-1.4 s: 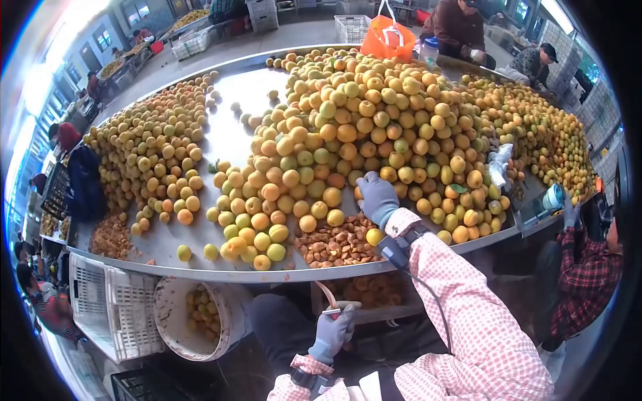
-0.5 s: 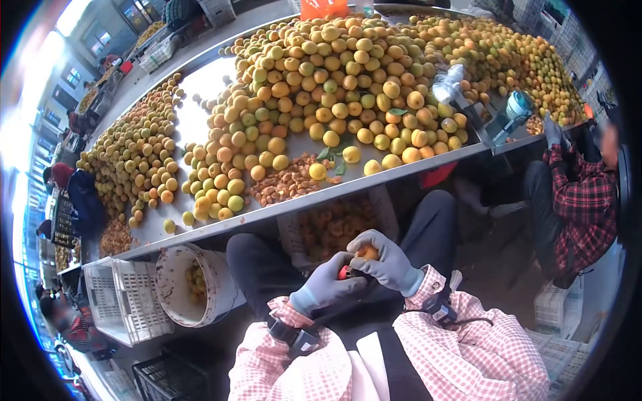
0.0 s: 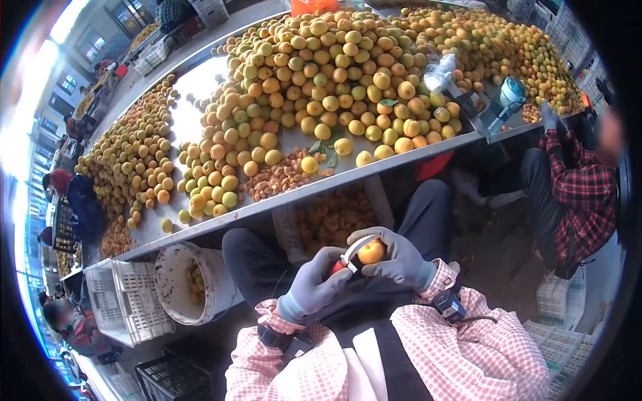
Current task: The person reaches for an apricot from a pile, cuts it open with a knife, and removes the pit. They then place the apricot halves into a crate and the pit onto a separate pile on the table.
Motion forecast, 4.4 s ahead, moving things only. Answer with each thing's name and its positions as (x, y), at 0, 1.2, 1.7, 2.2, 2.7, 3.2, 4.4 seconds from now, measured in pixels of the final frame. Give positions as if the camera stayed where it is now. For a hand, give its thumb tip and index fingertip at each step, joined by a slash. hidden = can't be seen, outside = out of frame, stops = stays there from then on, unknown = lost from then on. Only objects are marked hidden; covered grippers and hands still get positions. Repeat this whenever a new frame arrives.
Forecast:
red-handled curved knife: (346, 261) (350, 256) (349, 240) (324, 244) (335, 281) (338, 281) (340, 262)
orange apricot: (371, 252) (360, 264) (364, 247) (386, 233) (375, 253) (367, 262) (357, 243)
left hand: (351, 273)/(350, 257) (349, 275)/(344, 237) (359, 268)/(348, 225) (337, 261)/(324, 227) (346, 282)/(346, 262) (340, 284)/(339, 263) (349, 265)/(341, 255)
right hand: (365, 272)/(355, 239) (352, 278)/(353, 258) (357, 261)/(350, 236) (374, 250)/(379, 215) (367, 278)/(364, 241) (356, 286)/(356, 256) (363, 250)/(354, 224)

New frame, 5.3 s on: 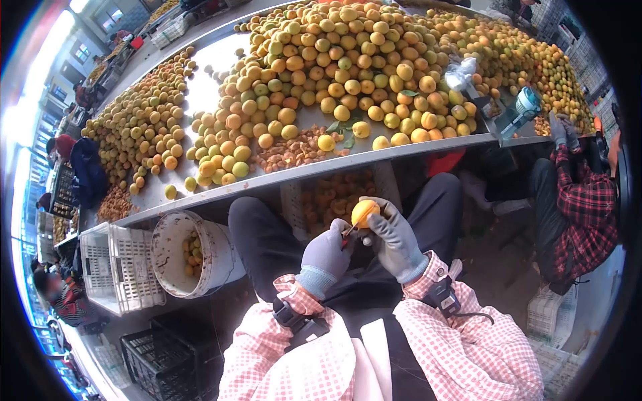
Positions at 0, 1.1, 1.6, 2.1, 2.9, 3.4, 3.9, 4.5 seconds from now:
red-handled curved knife: (347, 235) (356, 246) (356, 242) (327, 209) (314, 210) (316, 213) (312, 218) (310, 218)
orange apricot: (365, 214) (371, 239) (373, 236) (381, 211) (373, 237) (358, 261) (359, 266) (361, 275)
left hand: (354, 238)/(346, 230) (377, 259)/(371, 205) (387, 245)/(383, 213) (332, 191)/(362, 190) (334, 200)/(344, 187) (307, 189)/(327, 173) (308, 191)/(317, 181) (318, 212)/(342, 188)
right hand: (377, 210)/(363, 204) (375, 216)/(362, 225) (369, 221)/(372, 216) (385, 182)/(373, 202) (365, 227)/(354, 229) (355, 237)/(344, 243) (357, 239)/(345, 247) (354, 255)/(343, 266)

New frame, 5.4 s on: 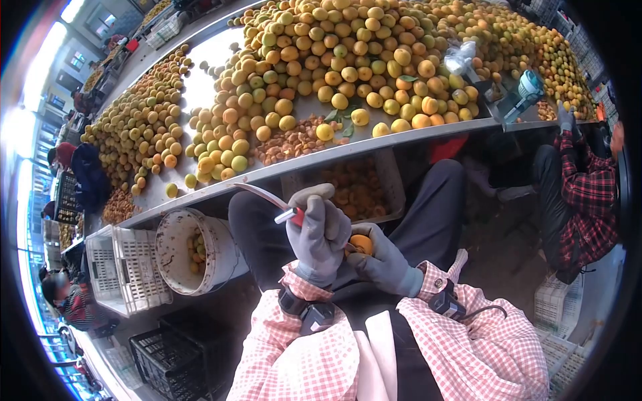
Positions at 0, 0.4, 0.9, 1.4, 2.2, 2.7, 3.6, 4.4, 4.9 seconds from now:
red-handled curved knife: (294, 215) (288, 219) (295, 214) (293, 224) (292, 228) (294, 220) (304, 199) (308, 202) (252, 196)
orange apricot: (359, 247) (360, 249) (361, 246) (358, 246) (357, 246) (360, 250) (355, 257) (359, 216) hidden
brown apricot pit: hidden hidden hidden hidden hidden hidden hidden (336, 280) (320, 227)
left hand: (308, 201)/(322, 187) (305, 207)/(320, 190) (314, 202)/(326, 192) (319, 213)/(332, 200) (316, 213)/(331, 199) (318, 208)/(333, 196) (327, 184)/(338, 180) (320, 193)/(332, 189) (262, 187)/(276, 178)
right hand: (348, 261)/(346, 233) (350, 265)/(344, 234) (351, 255)/(348, 235) (345, 260)/(346, 229) (345, 258)/(345, 231) (346, 265)/(349, 233) (353, 253)/(348, 231) (362, 213)/(359, 209) (326, 298)/(316, 294)

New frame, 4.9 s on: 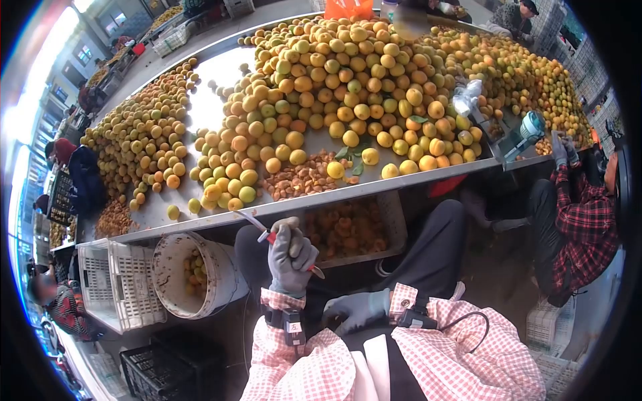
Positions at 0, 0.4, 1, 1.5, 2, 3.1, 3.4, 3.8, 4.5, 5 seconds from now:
red-handled curved knife: (270, 237) (263, 247) (280, 239) (283, 235) (305, 235) (332, 246) (333, 243) (334, 241) (317, 232) (355, 257)
brown apricot pit: (333, 267) (321, 222) (305, 159) hidden hidden hidden hidden hidden hidden hidden
yellow-orange apricot: hidden hidden hidden (302, 139) (338, 157) (357, 166) stops
yellow apricot: hidden hidden hidden hidden hidden hidden hidden hidden (330, 143) (379, 253)
left hand: (280, 228)/(295, 221) (268, 236)/(284, 229) (294, 232)/(303, 231) (298, 229)/(306, 227) (321, 231)/(328, 231) (347, 245)/(350, 247) (351, 243)/(356, 248) (347, 243)/(353, 242) (335, 230)/(336, 227) (350, 261)/(345, 246)
right hand: (335, 332)/(324, 328) (337, 299)/(328, 298) (309, 166)/(306, 161) (304, 143)/(297, 131) (335, 166)/(336, 145) (323, 347)/(324, 332) (346, 245)/(340, 231) (323, 132)/(315, 112) (324, 158)/(326, 128) (367, 263)/(369, 243)

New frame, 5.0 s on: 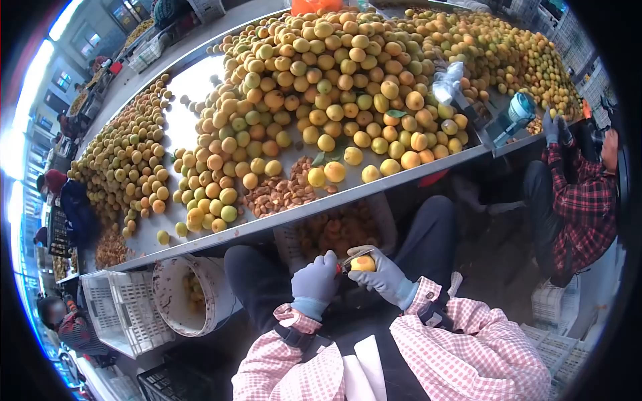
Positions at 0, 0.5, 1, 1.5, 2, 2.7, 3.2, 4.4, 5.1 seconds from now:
red-handled curved knife: (341, 268) (338, 275) (358, 271) (358, 281) (357, 288) (349, 277) (344, 276) (348, 288) (357, 275)
yellow apricot: (362, 265) (382, 272) (376, 275) (379, 285) (378, 287) (367, 273) (393, 248) (377, 277) (381, 257)
left hand: (336, 271)/(329, 257) (355, 286)/(351, 272) (351, 283)/(351, 262) (358, 301)/(354, 279) (359, 311)/(352, 292) (364, 299)/(361, 278) (365, 288)/(349, 266) (357, 293)/(347, 278) (365, 288)/(356, 268)
right hand: (350, 276)/(351, 255) (378, 288)/(374, 256) (361, 281)/(360, 264) (367, 306)/(370, 275) (364, 311)/(371, 277) (358, 294)/(359, 264) (379, 266)/(382, 236) (365, 294)/(368, 263) (373, 273)/(372, 241)

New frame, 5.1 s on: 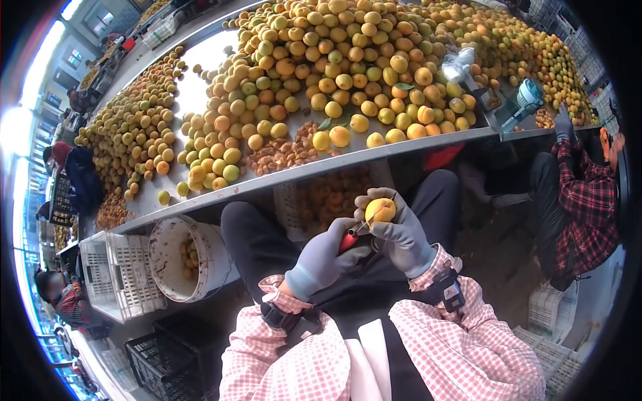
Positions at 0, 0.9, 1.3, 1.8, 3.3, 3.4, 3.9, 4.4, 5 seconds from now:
red-handled curved knife: (354, 235) (350, 242) (347, 242) (343, 243) (358, 250) (359, 245) (340, 215) (297, 206) (316, 208)
yellow apricot: (380, 212) (368, 208) (361, 215) (364, 217) (361, 246) (365, 242) (366, 218) (376, 207) (374, 204)
left hand: (362, 249)/(354, 227) (362, 255)/(362, 249) (355, 252)/(349, 243) (345, 251)/(337, 240) (372, 259)/(379, 217) (375, 254)/(383, 212) (359, 208)/(363, 193) (307, 198)/(335, 192) (329, 213)/(308, 192)
right hand: (371, 227)/(372, 194) (365, 222)/(366, 194) (369, 215)/(357, 211) (384, 207)/(359, 219) (351, 236)/(349, 233) (350, 233)/(353, 225) (381, 192)/(367, 204) (381, 182)/(364, 201) (374, 202)/(364, 189)

